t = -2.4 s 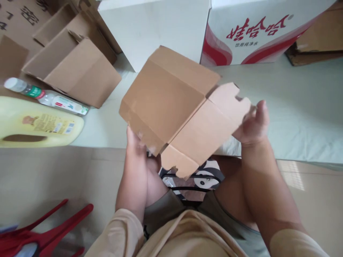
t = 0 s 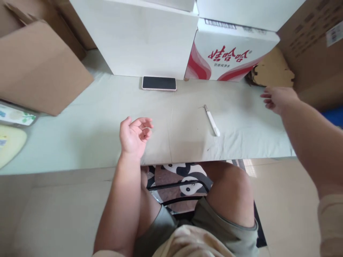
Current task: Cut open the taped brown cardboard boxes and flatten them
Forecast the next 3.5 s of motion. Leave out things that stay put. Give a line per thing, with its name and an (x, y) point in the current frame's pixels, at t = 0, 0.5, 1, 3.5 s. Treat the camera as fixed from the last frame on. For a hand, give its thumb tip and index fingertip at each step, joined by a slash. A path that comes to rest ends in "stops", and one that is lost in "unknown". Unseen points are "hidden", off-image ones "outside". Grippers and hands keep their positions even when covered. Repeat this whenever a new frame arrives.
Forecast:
brown cardboard box: (40, 68) (40, 68) (41, 71) (175, 129)
left hand: (129, 112)/(149, 121) (76, 118)/(110, 124) (62, 122)/(87, 125) (131, 130)/(147, 133)

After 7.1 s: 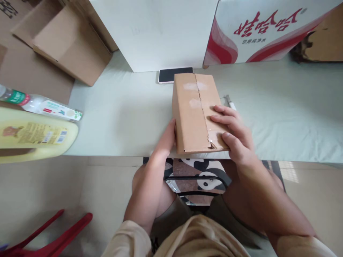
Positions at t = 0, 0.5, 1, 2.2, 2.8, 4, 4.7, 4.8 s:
brown cardboard box: (197, 114) (182, 122) (185, 124) (197, 129) stops
white utility knife: (230, 103) (230, 103) (236, 110) (248, 112) (247, 136) (214, 140) (232, 159) (233, 161)
left hand: (179, 117)/(186, 124) (162, 123)/(160, 102) (159, 123)/(166, 106) (172, 126)/(178, 110) (180, 130)/(183, 113) stops
right hand: (221, 133)/(210, 119) (202, 145)/(190, 130) (230, 114)/(224, 109) (249, 113)/(238, 105) (230, 147)/(228, 128) (205, 142)/(198, 132) (230, 156)/(225, 153) (229, 158)/(225, 159)

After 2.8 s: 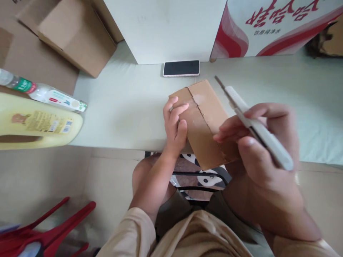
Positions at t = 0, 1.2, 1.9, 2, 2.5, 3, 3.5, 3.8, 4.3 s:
white utility knife: (256, 127) (219, 133) (238, 152) (239, 153) (241, 159) (236, 162) (228, 159) (241, 158) (245, 163)
right hand: (236, 139)/(235, 120) (210, 135)/(203, 125) (236, 150)/(230, 147) (234, 152)/(230, 153) (235, 157)/(226, 166) (227, 168)/(221, 167) (215, 158)/(215, 166) (225, 160)/(224, 168) (235, 163)/(230, 173)

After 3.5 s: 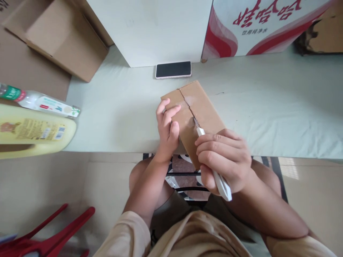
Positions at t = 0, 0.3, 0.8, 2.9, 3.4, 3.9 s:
white utility knife: (212, 161) (222, 161) (227, 165) hidden (235, 117) (227, 113)
right hand: (203, 159)/(204, 168) (213, 161)/(212, 170) (222, 164)/(218, 174) unknown

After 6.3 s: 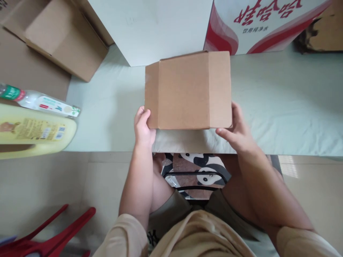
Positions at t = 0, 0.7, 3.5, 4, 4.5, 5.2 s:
brown cardboard box: (186, 91) (190, 93) (207, 113) outside outside outside
left hand: (150, 108)/(148, 114) (154, 109)/(154, 108) (159, 113)/(161, 104) (147, 112)/(146, 102) (148, 107)/(151, 106) (86, 124)/(98, 125)
right hand: (215, 126)/(219, 101) (228, 120)/(225, 108) (241, 109)/(240, 109) outside (312, 65)/(291, 85) (125, 88)/(128, 89)

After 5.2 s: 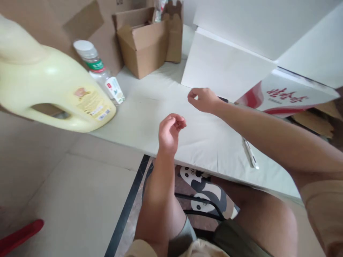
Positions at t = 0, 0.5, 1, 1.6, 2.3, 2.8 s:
brown cardboard box: (144, 44) (148, 52) (223, 142) (215, 145) (211, 104) (223, 126)
left hand: (176, 118)/(181, 121) (159, 112)/(166, 116) (179, 117)/(182, 108) (224, 123)/(224, 116) (203, 116)/(201, 113) (222, 128)/(217, 135)
right hand: (190, 100)/(188, 101) (143, 56)/(132, 32) (250, 133)/(270, 117) (286, 159)/(259, 150) (260, 156)/(248, 133) (280, 167)/(272, 146)

